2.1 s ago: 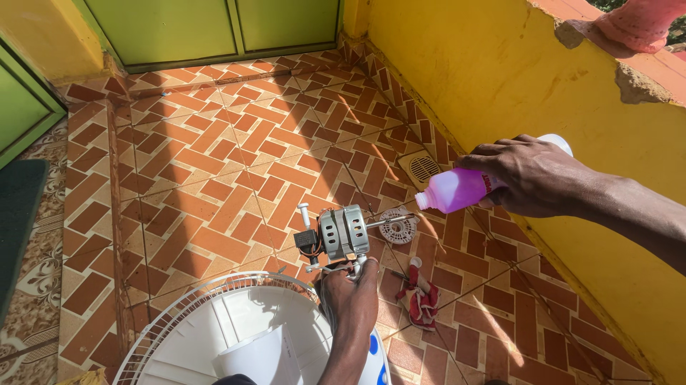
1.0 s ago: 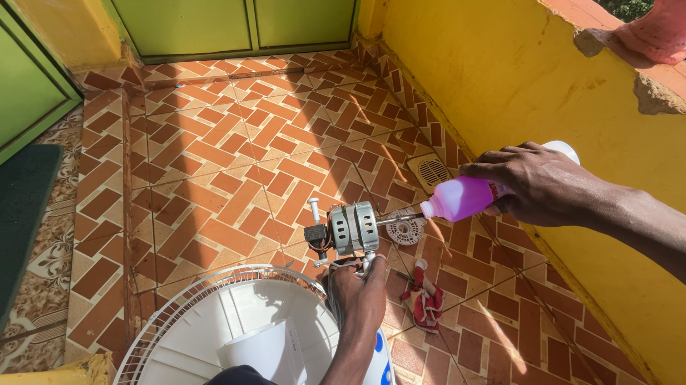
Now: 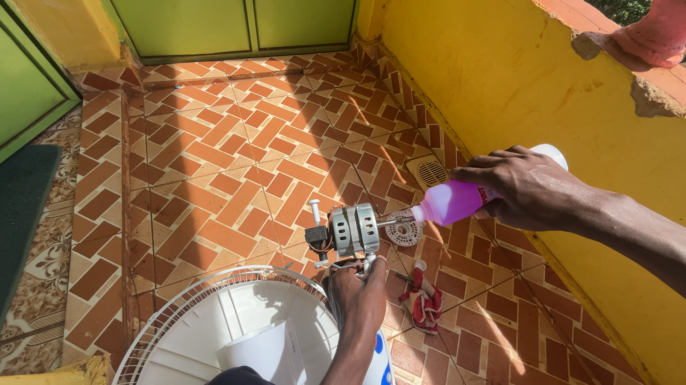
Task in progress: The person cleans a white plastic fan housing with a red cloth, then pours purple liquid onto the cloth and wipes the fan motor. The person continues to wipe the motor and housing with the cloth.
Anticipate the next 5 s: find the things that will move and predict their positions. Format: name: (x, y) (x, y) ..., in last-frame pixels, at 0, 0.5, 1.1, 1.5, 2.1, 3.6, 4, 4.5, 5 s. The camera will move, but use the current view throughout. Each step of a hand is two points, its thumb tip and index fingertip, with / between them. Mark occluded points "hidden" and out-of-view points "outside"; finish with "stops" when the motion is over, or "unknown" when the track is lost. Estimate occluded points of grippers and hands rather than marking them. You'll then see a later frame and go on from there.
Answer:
plastic bottle of purple liquid: (481, 191) (484, 192) (487, 194) (486, 211) (486, 213) (467, 213) stops
red and white cloth: (422, 303) (422, 303) (422, 303) (422, 303) (422, 303) (427, 279) (438, 212) (422, 223) (392, 235)
left hand: (381, 262)/(377, 270) (380, 260)/(376, 268) (380, 261)/(377, 271) (376, 258)/(374, 269) (377, 252)/(373, 263) (379, 253)/(364, 263) (383, 252)/(376, 254) (374, 253)/(367, 266) (363, 260)/(298, 241)
right hand: (476, 215)/(447, 174) (481, 214)/(451, 177) (477, 218)/(452, 177) (476, 230)/(485, 191) (480, 220)/(492, 209) (446, 271)/(438, 278) (447, 221)/(430, 190) (422, 238)/(422, 213) (406, 250)/(399, 223)

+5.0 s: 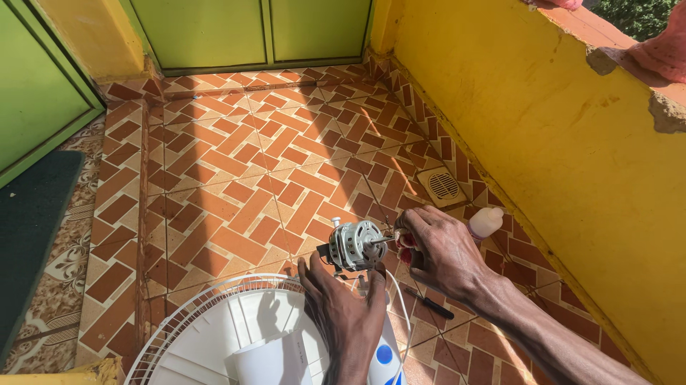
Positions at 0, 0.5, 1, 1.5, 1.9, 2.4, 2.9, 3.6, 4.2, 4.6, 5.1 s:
fan motor on white stand: (356, 246) (339, 262) (338, 268) (341, 267) (338, 269) (338, 272) (340, 274) (344, 274) (344, 283) stops
red and white cloth: (407, 246) (401, 258) (430, 260) (423, 242) (399, 270) (403, 281) (415, 297) (467, 224) (439, 287) (421, 253) (457, 314)
left hand: (374, 270)/(310, 249) (368, 267)/(377, 261) (372, 266)/(384, 251) (372, 268)/(384, 260) (370, 274)/(381, 268) (374, 274)/(381, 267) (383, 272)/(391, 260) (392, 270)/(392, 268) (383, 280)/(395, 262) (385, 282)/(393, 272) (387, 278)/(398, 264)
right hand: (417, 262)/(411, 234) (404, 269)/(402, 241) (444, 233)/(436, 248) (420, 250)/(416, 234) (420, 275)/(412, 255) (417, 284)/(405, 251) (412, 239)/(413, 261) (480, 204)/(458, 202) (409, 254)/(415, 276) (416, 280)/(413, 256) (417, 256)/(406, 273)

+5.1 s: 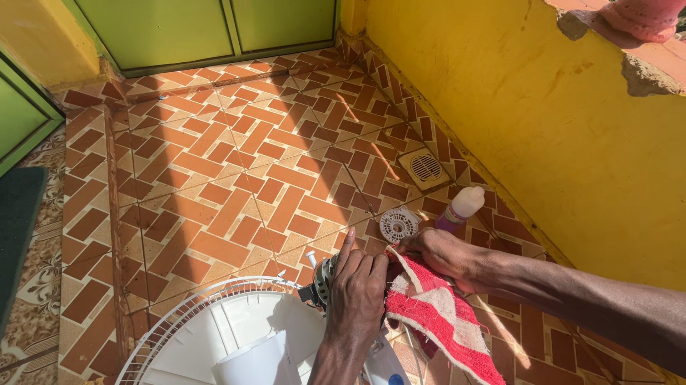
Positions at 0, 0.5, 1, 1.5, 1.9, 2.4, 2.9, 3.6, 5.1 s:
fan motor on white stand: (329, 282) (349, 257) (350, 265) (373, 259) (378, 245) (359, 244) (329, 256) (348, 244) (350, 235)
red and white cloth: (437, 313) (409, 270) (365, 371) (373, 345) (367, 326) (412, 273) (457, 236) (379, 238) (381, 242)
left hand: (373, 274)/(383, 259) (371, 258)/(381, 246) (391, 259)/(382, 245) (384, 264)/(321, 240) (371, 264)/(375, 269) (317, 245)/(351, 239) (296, 237)/(347, 224) (313, 224)/(354, 206) (313, 222)/(341, 210)
right hand: (403, 248)/(394, 265) (406, 251)/(396, 245) (370, 290)/(356, 293) (375, 296)/(358, 297) (382, 269)/(365, 265) (424, 253)/(411, 247) (490, 210)/(487, 197) (408, 249)/(390, 200) (394, 297)/(383, 249)

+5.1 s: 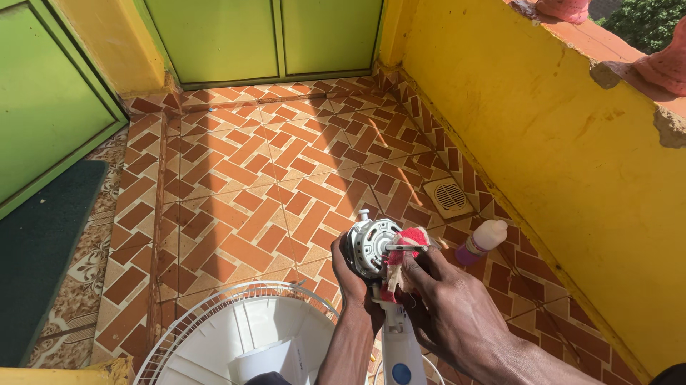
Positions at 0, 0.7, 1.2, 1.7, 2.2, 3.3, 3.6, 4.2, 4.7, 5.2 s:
fan motor on white stand: (373, 248) (374, 253) (384, 262) (387, 269) (380, 259) (375, 258) (377, 255) (381, 254) (378, 255) (375, 255)
red and white cloth: (404, 257) (401, 279) (408, 240) (394, 240) (417, 257) (412, 264) (406, 280) (411, 278) (404, 269) (419, 256)
left hand: (339, 232)/(367, 224) (343, 238)/(367, 230) (352, 244)/(390, 237) (358, 247)/(392, 241) (348, 242)/(380, 242) (346, 242)/(378, 236) (345, 243)/(376, 237) (346, 243)/(371, 237) (347, 243)/(379, 239) (340, 242)/(370, 236)
right hand: (412, 310)/(405, 264) (423, 317)/(396, 268) (421, 257)/(394, 210) (400, 252)/(393, 214) (424, 280)/(426, 262) (420, 292)/(403, 266) (415, 320)/(400, 277) (393, 318)/(390, 281) (423, 313)/(397, 273) (436, 298)/(415, 273)

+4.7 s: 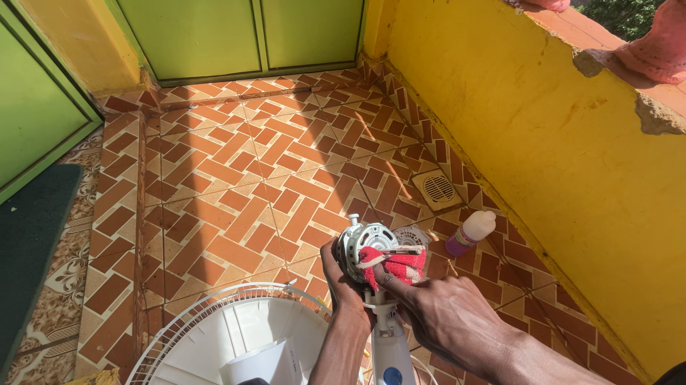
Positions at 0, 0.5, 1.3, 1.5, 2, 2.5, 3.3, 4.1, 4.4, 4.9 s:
fan motor on white stand: (367, 251) (363, 251) (365, 257) (354, 252) (359, 250) (369, 255) (371, 255) (372, 252) (370, 240) (373, 235)
red and white cloth: (392, 265) (407, 251) (407, 257) (446, 246) (398, 265) (416, 269) (427, 267) (434, 277) (431, 241) (412, 235)
left hand: (334, 240)/(366, 235) (327, 239)/(358, 232) (335, 239)/(369, 235) (333, 238)/(365, 236) (347, 240)/(375, 232) (351, 240)/(378, 231) (342, 238)/(385, 237) (343, 258)/(379, 253) (342, 245)/(370, 241) (350, 246)/(373, 241)
right hand: (411, 309)/(385, 269) (425, 293)/(403, 268) (435, 269)/(397, 241) (473, 220)/(454, 204) (410, 278)/(405, 234) (408, 245)/(405, 240) (423, 233)/(421, 229) (423, 237)/(411, 237) (443, 234)/(432, 203) (420, 236)/(413, 226)

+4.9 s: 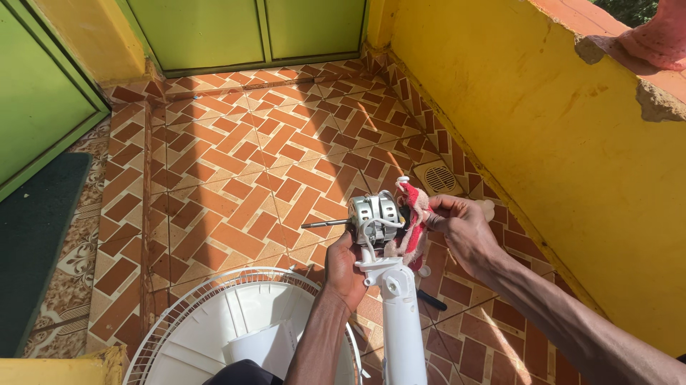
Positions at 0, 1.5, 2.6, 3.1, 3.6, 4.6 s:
fan motor on white stand: (375, 219) (363, 225) (362, 235) (370, 246) (370, 249) (369, 252)
red and white cloth: (413, 219) (416, 243) (399, 219) (418, 223) (443, 239) (429, 259)
left hand: (352, 231)/(375, 225) (332, 225)/(362, 217) (331, 232)/(355, 223) (333, 239)/(358, 235) stops
right hand: (421, 220)/(415, 211) (406, 226)/(404, 202) (416, 249)/(388, 209) (420, 232)/(403, 216) (425, 202)/(414, 200) (414, 218)/(404, 230)

